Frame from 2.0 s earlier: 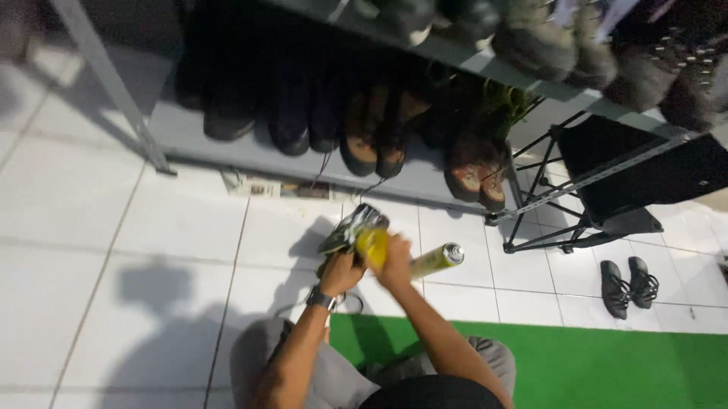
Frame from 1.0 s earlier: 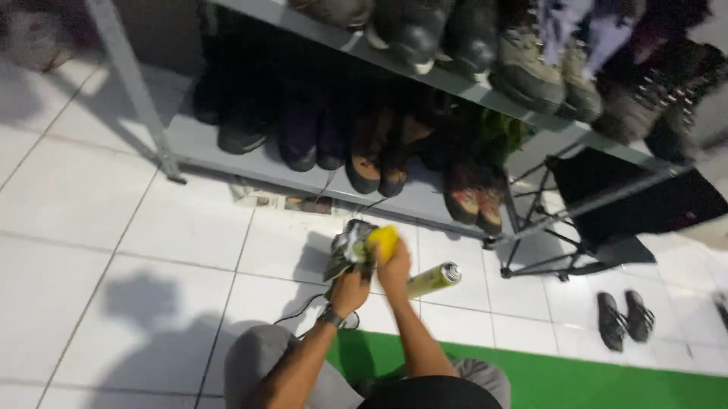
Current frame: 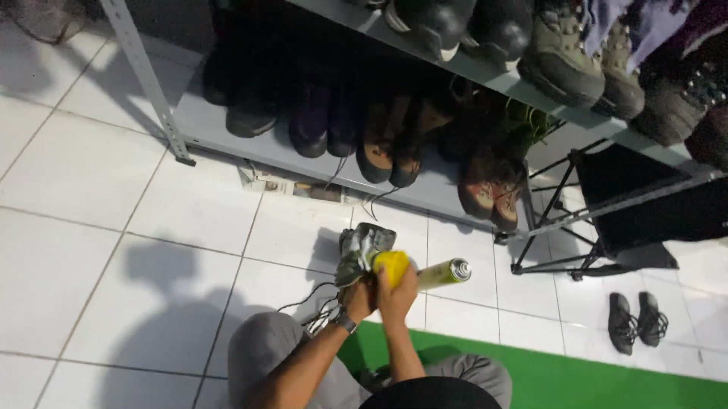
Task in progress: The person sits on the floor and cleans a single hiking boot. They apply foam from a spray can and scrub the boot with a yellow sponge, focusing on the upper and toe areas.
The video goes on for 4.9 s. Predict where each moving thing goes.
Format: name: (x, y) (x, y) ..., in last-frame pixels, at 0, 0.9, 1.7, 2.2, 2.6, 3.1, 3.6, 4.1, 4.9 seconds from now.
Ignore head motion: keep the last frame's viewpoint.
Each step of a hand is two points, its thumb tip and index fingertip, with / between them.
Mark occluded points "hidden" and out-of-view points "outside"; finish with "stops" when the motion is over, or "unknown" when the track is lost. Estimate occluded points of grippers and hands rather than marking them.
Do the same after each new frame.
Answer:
green and black hiking boot: (362, 252) (354, 277) (369, 304) (367, 282) (369, 280) (365, 279) (350, 272) (354, 275) (360, 272)
yellow cap-shaped scrubber: (390, 267) (430, 348) (432, 345) (395, 296) (401, 281) (390, 283) (366, 298) (357, 337) (393, 265)
left hand: (388, 269)/(382, 274) (342, 308)/(337, 307) (373, 327)/(367, 299) (375, 293)/(372, 285) (379, 287)/(376, 277) (372, 289)/(369, 278) (364, 275)/(349, 268) (356, 270)/(345, 263) (356, 236)/(343, 253)
right hand: (382, 264)/(405, 258) (433, 357)/(436, 344) (440, 353)/(440, 327) (383, 303)/(405, 287) (388, 287)/(412, 271) (379, 290)/(398, 275) (359, 308)/(375, 289) (350, 352)/(359, 325) (381, 273)/(396, 252)

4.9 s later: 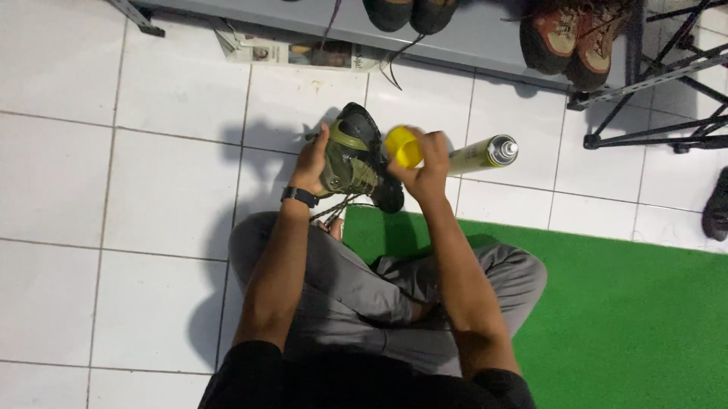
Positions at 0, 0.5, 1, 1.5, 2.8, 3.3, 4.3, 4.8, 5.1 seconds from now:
green and black hiking boot: (355, 158) (359, 163) (360, 155) (359, 165) (364, 170) (368, 175) (343, 179) (352, 185) (345, 177)
yellow cap-shaped scrubber: (403, 147) (383, 173) (389, 192) (398, 164) (393, 179) (423, 192) (392, 182) (402, 186) (400, 184)
left hand: (339, 111)/(339, 134) (339, 122)/(333, 139) (354, 126)/(345, 139) (375, 158)/(360, 156) (349, 150)/(373, 187) (349, 171)/(353, 155) (335, 194)/(331, 188) (347, 186)/(339, 183) (368, 207)/(364, 182)
right hand: (387, 157)/(407, 130) (396, 146)/(418, 119) (382, 218)/(390, 186) (382, 178)/(401, 148) (385, 194)/(396, 167) (418, 197)/(440, 184) (387, 176)/(408, 174) (396, 184)/(412, 178) (382, 186)/(424, 159)

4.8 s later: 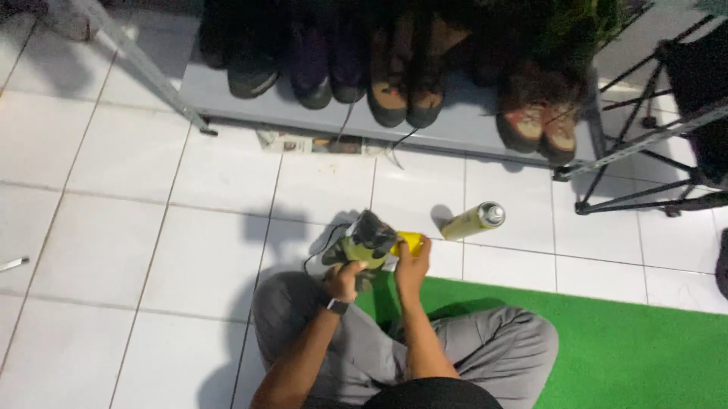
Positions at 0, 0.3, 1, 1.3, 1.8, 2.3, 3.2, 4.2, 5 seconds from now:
green and black hiking boot: (364, 243) (357, 235) (364, 225) (359, 226) (360, 228) (345, 230) (351, 229) (391, 255) (378, 243)
yellow cap-shaped scrubber: (408, 243) (404, 238) (401, 225) (384, 237) (403, 216) (394, 208) (382, 207) (462, 302) (421, 265)
left hand: (359, 243)/(352, 242) (378, 262)/(374, 240) (402, 246)/(390, 234) (363, 247)/(372, 231) (381, 257)/(379, 238) (364, 256)/(364, 249) (377, 253)/(373, 231) (390, 281)/(378, 266) (383, 270)/(383, 235)
right hand: (403, 241)/(417, 236) (388, 241)/(424, 217) (392, 230)/(415, 219) (384, 221)/(401, 206) (397, 219)/(417, 211) (379, 213)/(406, 205) (367, 210)/(388, 196) (468, 308)/(466, 286) (403, 268)/(438, 243)

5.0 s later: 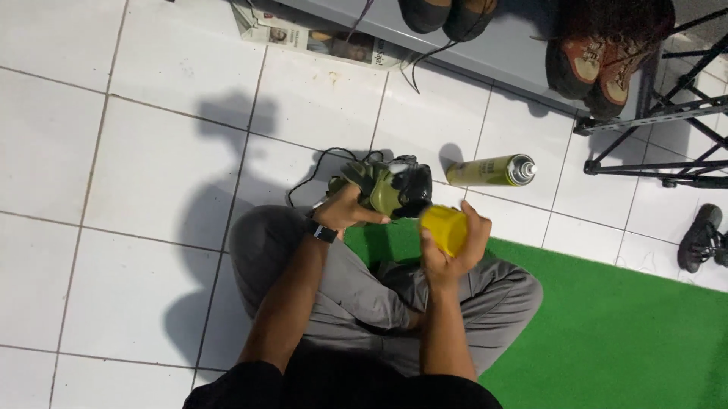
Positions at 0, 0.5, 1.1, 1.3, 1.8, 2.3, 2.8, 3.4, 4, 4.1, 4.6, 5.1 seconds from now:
green and black hiking boot: (386, 190) (384, 191) (385, 187) (380, 191) (381, 194) (387, 198) (380, 186) (373, 199) (380, 187) (374, 172) (387, 188) (387, 156)
yellow cap-shaped scrubber: (444, 228) (442, 223) (446, 215) (442, 213) (464, 207) (467, 211) (450, 217) (416, 229) (421, 203) (444, 221) (430, 241) (409, 217)
left hand: (389, 222)/(391, 180) (380, 223)/(382, 178) (376, 227)/(375, 198) (382, 225)/(381, 189) (385, 232)/(382, 201) (395, 234)/(392, 199) (379, 223)/(376, 197) (378, 208)/(367, 199) (370, 218)/(357, 204) (381, 212)/(370, 201) (378, 196)/(365, 178) (372, 149)/(347, 137)
right hand: (422, 230)/(468, 205) (423, 216)/(460, 195) (437, 212)/(471, 196) (432, 210)/(462, 196) (445, 203)/(477, 193) (450, 205)/(484, 196) (438, 212)/(472, 205) (400, 224)/(436, 225) (412, 200)/(435, 191) (438, 217)/(458, 209) (420, 244)/(445, 229) (397, 225)/(425, 203)

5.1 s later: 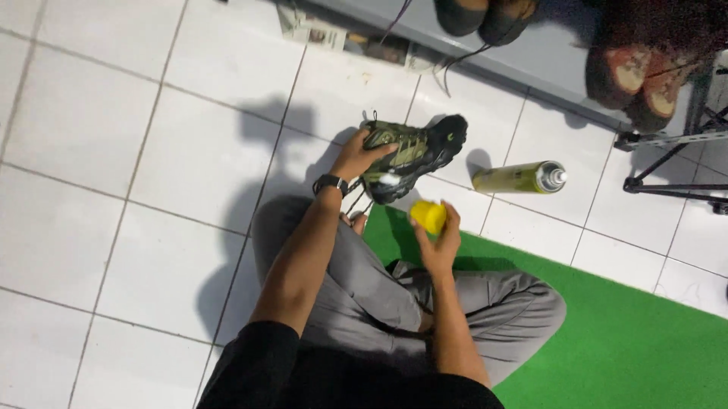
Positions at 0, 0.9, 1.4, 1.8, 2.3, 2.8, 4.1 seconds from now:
green and black hiking boot: (409, 153) (397, 149) (407, 151) (407, 130) (412, 129) (402, 132) (398, 138)
yellow cap-shaped scrubber: (428, 216) (432, 163) (388, 215) (403, 193) (427, 174) (430, 122) (417, 115)
left hand: (395, 144)/(372, 133) (385, 127)/(372, 152) (383, 135)/(379, 144) (378, 129)/(370, 130) (402, 152)/(388, 144) (394, 153)/(386, 149) (393, 144)/(396, 164)
right hand: (415, 223)/(445, 203) (416, 165)/(442, 148) (377, 222)/(401, 197) (390, 200)/(415, 183) (410, 173)/(442, 160) (412, 124)/(441, 110) (412, 111)/(415, 109)

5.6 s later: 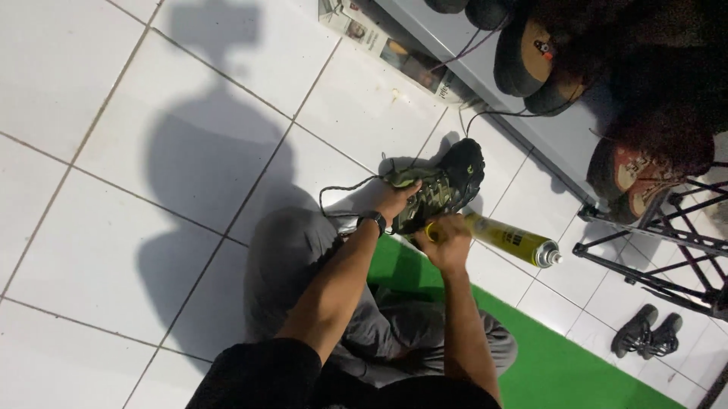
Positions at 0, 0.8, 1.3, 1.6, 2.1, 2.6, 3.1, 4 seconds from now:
green and black hiking boot: (435, 186) (438, 187) (438, 185) (432, 185) (432, 185) (427, 195) (426, 207) (438, 208)
yellow cap-shaped scrubber: (433, 232) (432, 218) (412, 230) (411, 222) (429, 214) (446, 209) (462, 215) (432, 247)
left hand: (420, 194)/(409, 181) (425, 183)/(409, 172) (422, 185)/(408, 174) (427, 197)/(413, 187) (419, 194)/(416, 183) (426, 189)/(420, 187) (428, 197)/(412, 190) (434, 201)/(423, 200)
right hand: (420, 229)/(429, 230) (424, 213)/(430, 214) (405, 222)/(416, 225) (405, 215)/(417, 219) (415, 200)/(427, 196) (431, 210)/(441, 206) (463, 202)/(469, 220) (425, 238)/(435, 246)

